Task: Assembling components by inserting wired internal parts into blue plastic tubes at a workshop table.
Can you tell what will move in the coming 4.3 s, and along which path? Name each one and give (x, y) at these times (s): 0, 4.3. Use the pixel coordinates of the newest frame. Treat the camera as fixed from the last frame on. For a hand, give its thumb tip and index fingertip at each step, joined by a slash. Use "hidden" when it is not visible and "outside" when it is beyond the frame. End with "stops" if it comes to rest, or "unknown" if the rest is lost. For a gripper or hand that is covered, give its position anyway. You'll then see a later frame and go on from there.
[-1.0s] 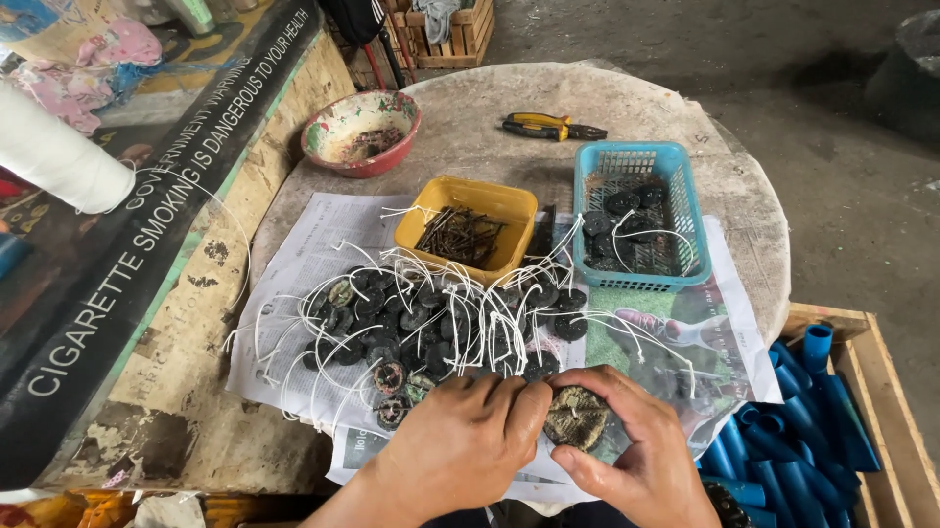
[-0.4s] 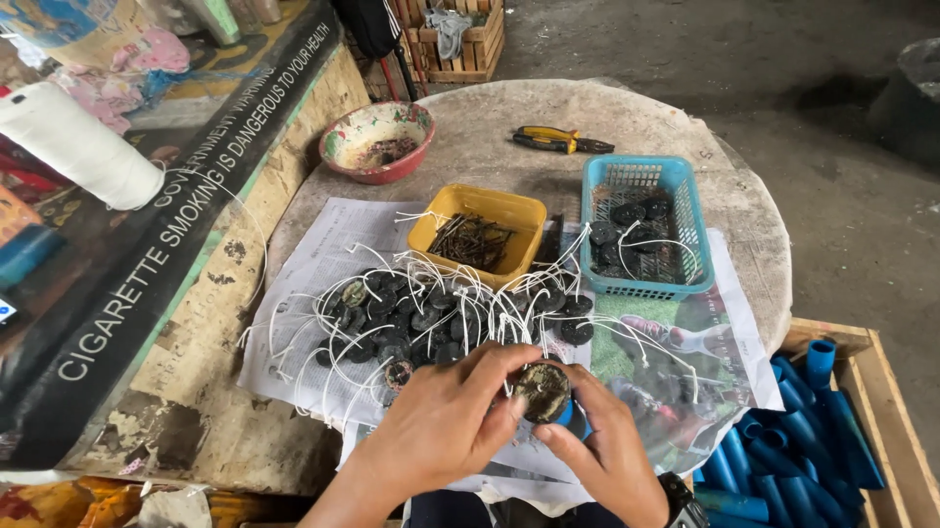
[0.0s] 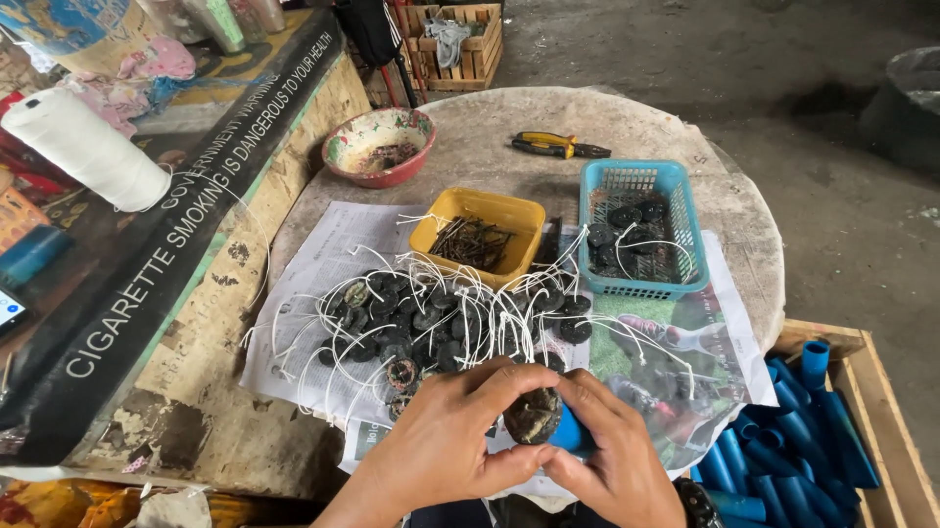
right hand: (547, 447)/(540, 377) (743, 436)/(751, 423)

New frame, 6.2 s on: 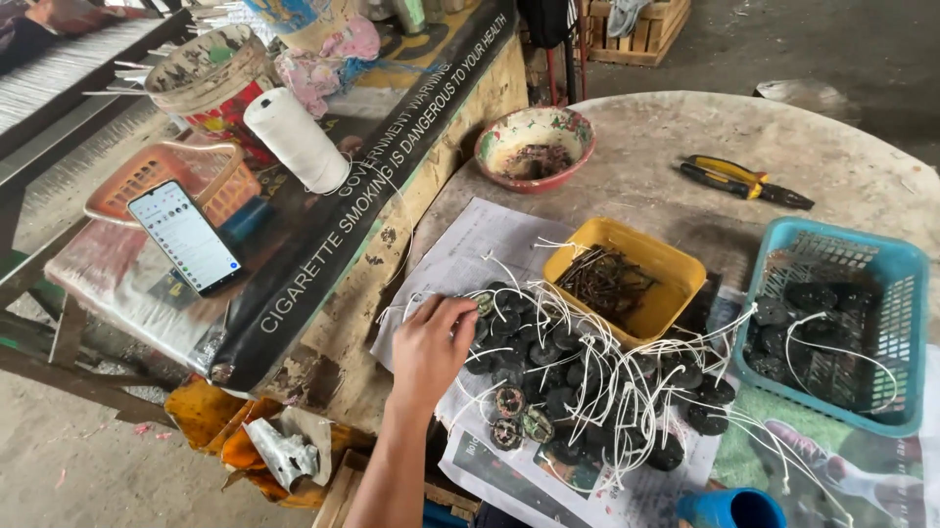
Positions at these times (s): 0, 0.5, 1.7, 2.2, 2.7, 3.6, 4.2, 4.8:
blue plastic tube: (729, 507) (720, 512) outside outside outside outside outside outside
round black rubber disc with string: hidden hidden (672, 384) (746, 463) (720, 509) outside (734, 525) (744, 498)
left hand: (471, 310)/(472, 308) (512, 335)/(511, 305) (675, 374)/(718, 356) (791, 488)/(867, 467) outside/(820, 505) outside (759, 516)/(763, 510) outside/(763, 463)

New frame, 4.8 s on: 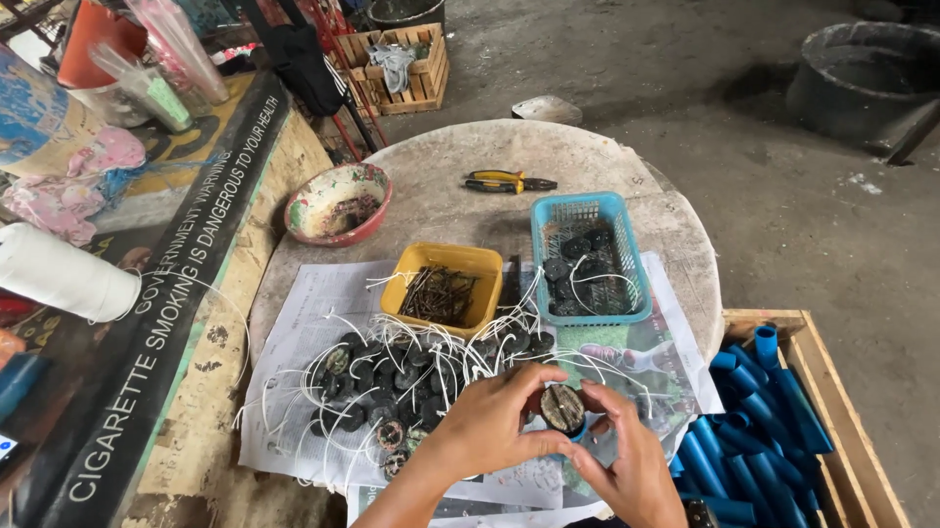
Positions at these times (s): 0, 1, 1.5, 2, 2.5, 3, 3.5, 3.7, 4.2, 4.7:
blue plastic tube: (574, 431) (605, 402) (606, 407) (619, 394) (541, 436) (566, 427) (633, 445) (595, 446) (587, 447) (573, 452)
round black rubber disc with string: (562, 408) (682, 358) (653, 363) (694, 374) hidden hidden hidden hidden hidden hidden
left hand: (573, 446)/(562, 376) (520, 418)/(513, 370) (568, 442)/(548, 427) (566, 427)/(555, 432) (552, 408)/(550, 415) (579, 438)/(566, 441) (596, 457)/(608, 442) (472, 269)/(471, 281) (423, 296)/(426, 290) (432, 316)/(434, 317)
right hand: (569, 446)/(587, 384) (671, 385)/(679, 347) (664, 383)/(642, 362) (693, 392)/(698, 386) (596, 438)/(620, 378) (579, 459)/(579, 424) (630, 445)/(613, 434) (632, 434)/(610, 419) (623, 438)/(602, 426) (604, 456)/(604, 463)

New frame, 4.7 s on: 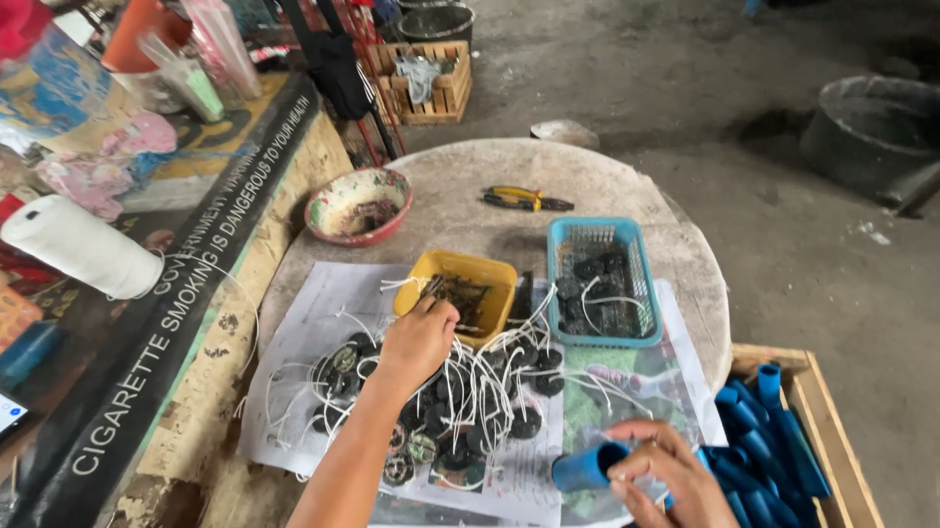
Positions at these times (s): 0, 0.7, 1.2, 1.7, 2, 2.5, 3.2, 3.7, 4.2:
blue plastic tube: (590, 468) (593, 450) (598, 453) (604, 456) (605, 457) (607, 458) (594, 458) (578, 459) (580, 459)
rusty metal nail: (438, 290) (571, 450) (581, 449) (591, 450) (595, 449) (596, 449) (580, 450) (569, 451) (565, 453)
left hand: (449, 323)/(450, 324) (551, 448)/(547, 450) (559, 450)/(546, 468) (562, 452)/(560, 469) (570, 453)/(563, 466) (578, 450)/(567, 465) (579, 453)/(551, 459) (542, 431)/(546, 457) (533, 428)/(540, 468)
right hand: (617, 477)/(615, 484) (614, 440)/(599, 450) (620, 435)/(607, 443) (625, 436)/(611, 443) (626, 436)/(612, 444) (627, 436)/(612, 446) (605, 439)/(597, 455) (579, 471)/(585, 449) (583, 470)/(588, 444)

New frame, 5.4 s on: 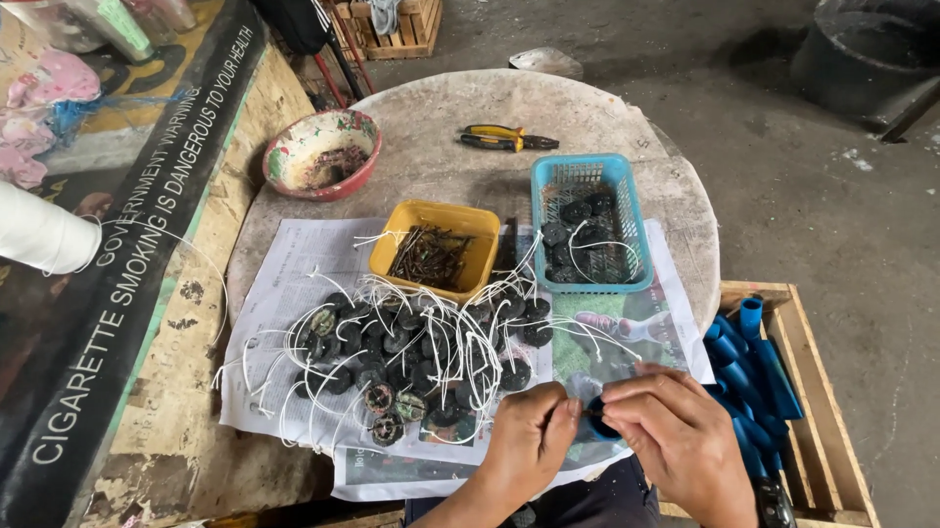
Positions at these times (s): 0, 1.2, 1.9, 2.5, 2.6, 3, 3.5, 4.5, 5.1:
blue plastic tube: (598, 419) (594, 449) (573, 420) (595, 438) (590, 436) (569, 434) stops
round black rubber disc with string: hidden (555, 427) (535, 387) hidden hidden hidden hidden hidden hidden
rusty metal nail: (590, 412) (626, 480) (599, 468) (603, 451) (601, 453) (599, 428) (579, 462) (579, 454) (582, 454)
left hand: (573, 400)/(557, 430) (633, 511)/outside outside/(565, 452) outside/(608, 469) (581, 519)/(614, 471) (579, 496)/(600, 467) (582, 477)/(553, 472) (545, 463)/(536, 492) (546, 472)/(539, 494)
right hand: (604, 417)/(606, 413) (638, 467)/(639, 479) (618, 446)/(617, 455) (627, 441)/(619, 451) (628, 440)/(619, 446) (615, 451)/(606, 457) (611, 454)/(607, 456) (581, 473)/(609, 405) (578, 481)/(601, 419)

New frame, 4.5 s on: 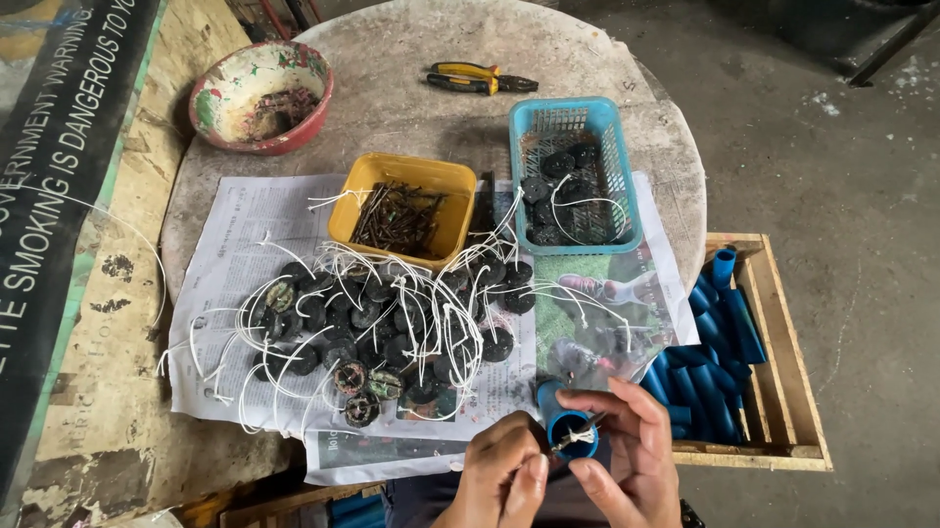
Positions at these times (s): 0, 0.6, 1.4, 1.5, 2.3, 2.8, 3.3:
round black rubber disc with string: hidden hidden (508, 419) (526, 423) (580, 406) (571, 403) (574, 400)
rusty metal nail: (574, 436) (579, 438) (617, 386) (575, 401) hidden hidden hidden
left hand: (539, 451)/(528, 476) (543, 464)/(532, 480) (553, 446)/(515, 374) (569, 450)/(527, 379) (560, 432)/(558, 375) (534, 423)/(546, 378) (534, 405)/(549, 382)
right hand: (579, 459)/(606, 381) (575, 465)/(597, 397) (637, 384)/(660, 342) (627, 411)/(653, 351) (579, 449)/(566, 356) (570, 433)/(555, 368) (575, 431)/(559, 366)

